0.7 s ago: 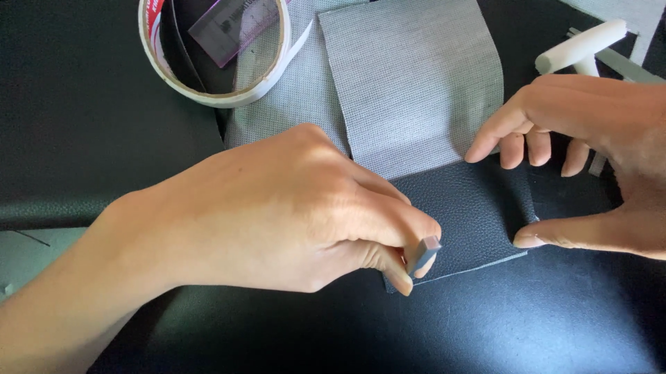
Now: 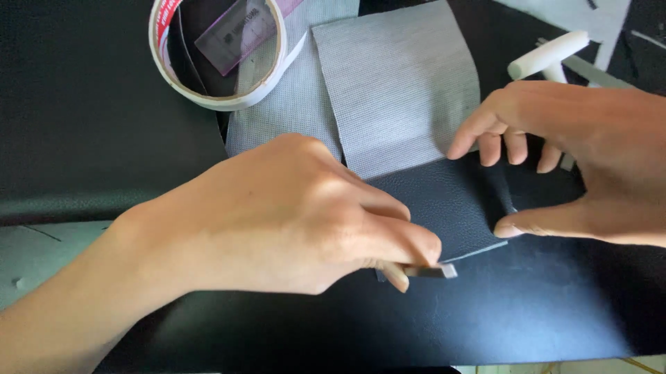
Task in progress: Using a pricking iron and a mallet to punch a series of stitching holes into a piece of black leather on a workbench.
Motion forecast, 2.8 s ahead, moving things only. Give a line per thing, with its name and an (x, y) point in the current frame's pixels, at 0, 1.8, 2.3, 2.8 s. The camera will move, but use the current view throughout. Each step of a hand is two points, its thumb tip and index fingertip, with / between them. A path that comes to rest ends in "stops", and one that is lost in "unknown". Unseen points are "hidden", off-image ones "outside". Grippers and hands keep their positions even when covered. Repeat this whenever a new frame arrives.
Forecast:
metal pricking iron: (429, 271) (430, 240) (423, 245) (415, 243)
left hand: (381, 231)/(422, 269) (379, 253)/(372, 272) (394, 259)/(386, 279) (389, 260)/(387, 279)

